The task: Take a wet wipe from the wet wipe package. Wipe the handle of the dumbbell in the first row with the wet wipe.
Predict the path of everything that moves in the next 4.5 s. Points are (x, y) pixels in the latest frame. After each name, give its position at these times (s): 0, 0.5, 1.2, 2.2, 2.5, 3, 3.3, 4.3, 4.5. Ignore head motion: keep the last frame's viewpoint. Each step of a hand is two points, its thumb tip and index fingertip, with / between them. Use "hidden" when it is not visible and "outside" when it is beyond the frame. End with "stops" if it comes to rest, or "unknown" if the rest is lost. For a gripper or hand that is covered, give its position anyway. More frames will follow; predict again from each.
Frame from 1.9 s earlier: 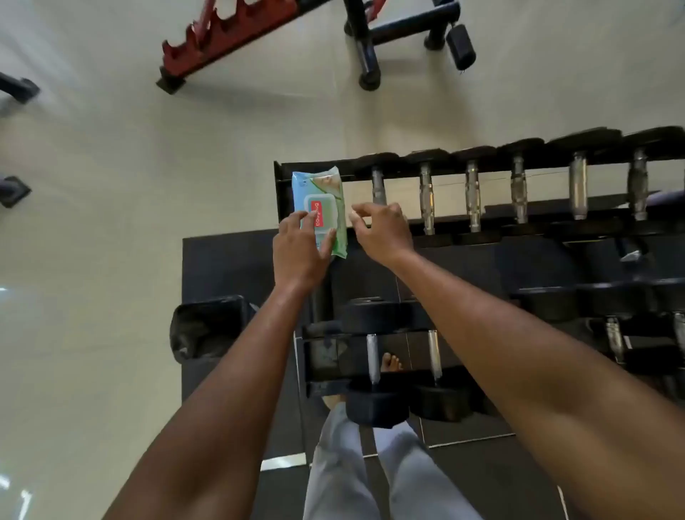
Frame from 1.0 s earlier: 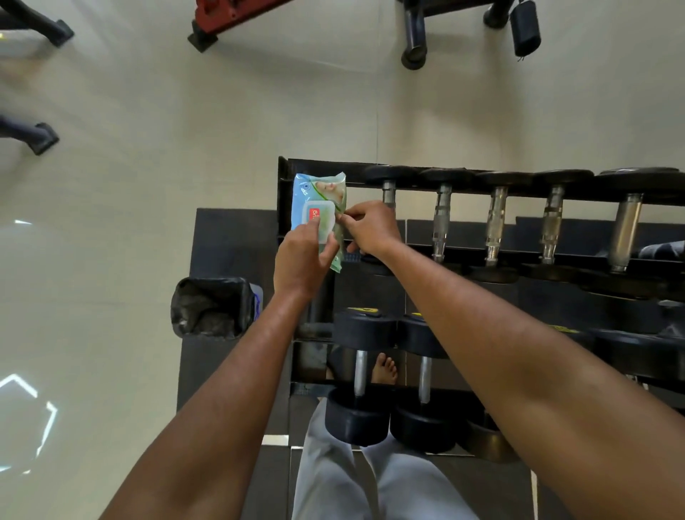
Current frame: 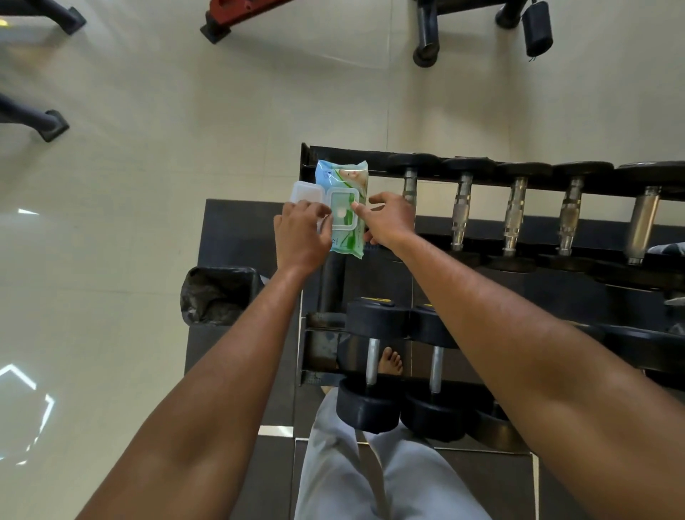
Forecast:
white wet wipe: hidden hidden (340, 210) (346, 186) (355, 180) (362, 206) (386, 280) (440, 222) (423, 226)
left hand: (328, 218)/(324, 215) (338, 212)/(337, 213) (333, 204)/(326, 204) (335, 186)/(336, 191) (333, 196)/(327, 188) (354, 208)/(349, 206) (378, 278)/(372, 273) (415, 260)/(404, 254) (410, 259)/(401, 254)
right hand: (356, 203)/(372, 198) (359, 204)/(366, 208) (356, 204)/(365, 210) (344, 215)/(356, 186) (353, 192)/(356, 196) (375, 189)/(379, 193) (403, 261)/(405, 250) (445, 223)/(442, 200) (433, 222)/(429, 226)

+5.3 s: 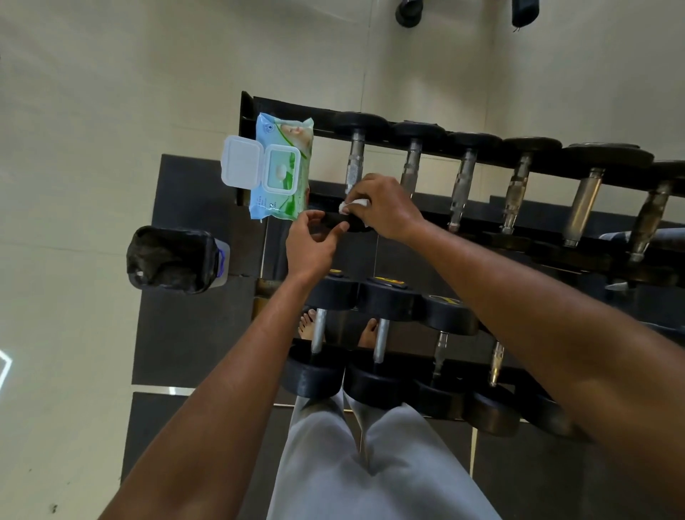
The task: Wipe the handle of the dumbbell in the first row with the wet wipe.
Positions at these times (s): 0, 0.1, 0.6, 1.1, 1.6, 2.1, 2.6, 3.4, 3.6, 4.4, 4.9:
white wet wipe: (352, 205) (347, 201) (338, 201) (356, 207) (355, 206) (353, 188) (351, 186) (362, 150) (368, 152) (366, 165) (359, 200)
left hand: (344, 223)/(324, 216) (344, 224)/(323, 216) (344, 223)/(323, 215) (343, 223)/(322, 215) (344, 223)/(324, 215) (344, 223)/(324, 216) (343, 223)/(323, 216) (344, 223)/(324, 215) (344, 223)/(324, 213) (369, 226)/(325, 216) (367, 224)/(319, 216)
right hand: (350, 211)/(349, 207) (341, 208)/(342, 202) (330, 202)/(333, 202) (368, 207)/(362, 205) (358, 210)/(362, 202) (357, 188)/(361, 184) (355, 184)/(357, 185) (364, 140)/(370, 141) (363, 143)/(366, 148) (363, 161)/(367, 163) (357, 198)/(361, 194)

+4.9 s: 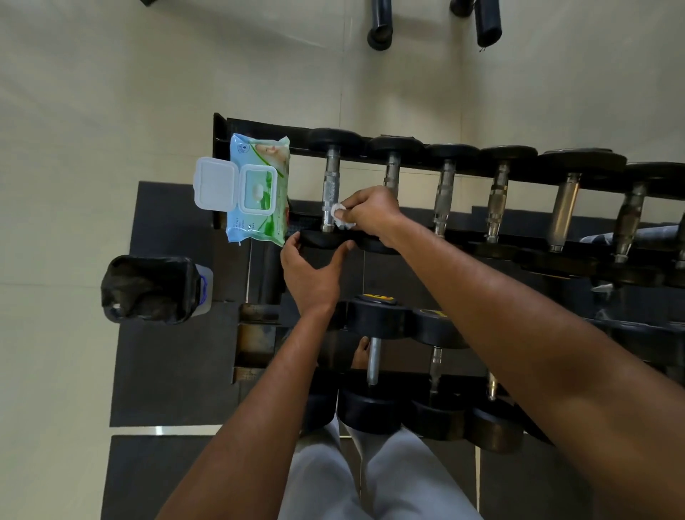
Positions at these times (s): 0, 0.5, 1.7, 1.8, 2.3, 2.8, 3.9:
white wet wipe: (340, 215) (316, 163) (357, 200) (361, 201) (346, 196) (338, 174) (345, 167)
left hand: (350, 240)/(300, 234) (341, 247)/(299, 237) (355, 248)/(306, 239) (354, 246)/(306, 239) (356, 241)/(315, 239) (337, 237)/(324, 244) (343, 248)/(306, 239)
right hand: (338, 214)/(342, 209) (323, 155)/(320, 159) (355, 190)/(357, 190) (360, 193)/(363, 191) (347, 190)/(348, 189) (344, 172)/(344, 169) (347, 160)/(346, 160)

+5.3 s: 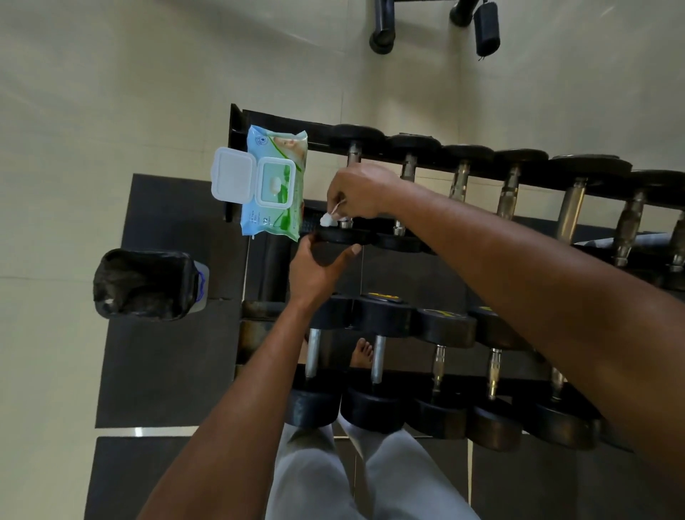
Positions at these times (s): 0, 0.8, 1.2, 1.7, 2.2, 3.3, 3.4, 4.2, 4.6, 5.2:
white wet wipe: (329, 219) (408, 224) (392, 223) (406, 228) (399, 222) (413, 172) (414, 172) (418, 177) (409, 221) (413, 177)
left hand: (355, 246)/(320, 234) (420, 250)/(384, 239) (414, 252)/(382, 238) stops
right hand: (336, 214)/(332, 211) (413, 232)/(406, 216) (393, 223)/(397, 225) (422, 230)/(414, 223) (407, 223)/(404, 213) (416, 159)/(415, 164) (417, 163)/(420, 163) (413, 165)/(418, 171) (411, 206)/(411, 208) (412, 166)/(408, 164)

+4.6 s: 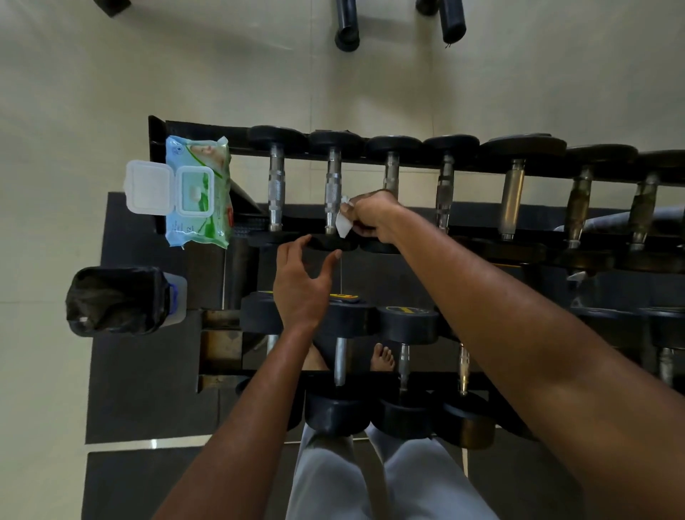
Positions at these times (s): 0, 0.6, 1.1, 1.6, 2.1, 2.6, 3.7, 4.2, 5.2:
white wet wipe: (344, 220) (335, 176) (316, 181) (331, 226) (352, 214) (355, 211) (333, 170) (325, 163) (339, 164)
left hand: (338, 250)/(310, 239) (337, 251)/(310, 239) (338, 252)/(312, 239) (338, 251)/(311, 237) (359, 249)/(313, 243) (355, 247)/(304, 243) (347, 245)/(328, 250) (329, 252)/(324, 265) (328, 247)/(307, 245)
right hand: (343, 205)/(345, 207) (331, 164)/(329, 162) (328, 171)/(325, 178) (320, 227)/(320, 223) (353, 205)/(353, 201) (354, 199)/(354, 195) (342, 171)/(340, 175) (337, 160)/(335, 166) (339, 158)/(345, 159)

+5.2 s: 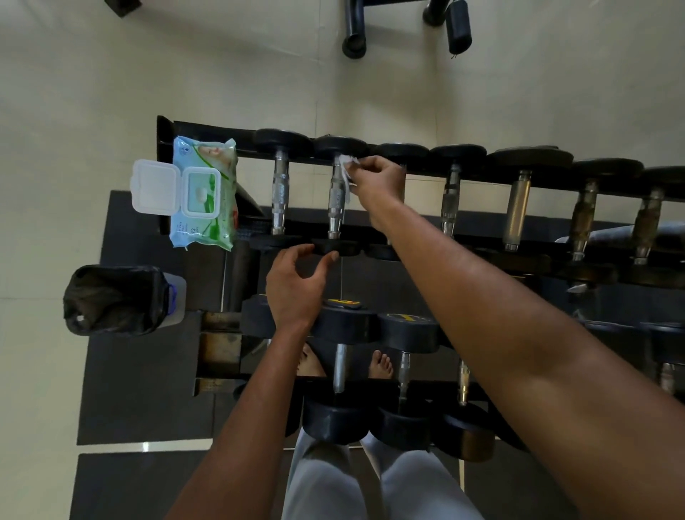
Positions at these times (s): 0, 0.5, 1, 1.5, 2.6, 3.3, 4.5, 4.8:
white wet wipe: (347, 169) (346, 217) (320, 181) (331, 232) (386, 239) (401, 236) (394, 235) (400, 170)
left hand: (333, 252)/(312, 249) (334, 252)/(312, 249) (333, 252)/(310, 250) (339, 253)/(316, 261) (407, 260)/(384, 250) (407, 260)/(381, 250) stops
right hand: (347, 163)/(352, 165) (344, 218)/(350, 216) (330, 172)/(324, 172) (328, 231)/(329, 223) (389, 235)/(387, 235) (415, 239)/(405, 231) (401, 239)/(400, 236) (404, 171)/(406, 175)

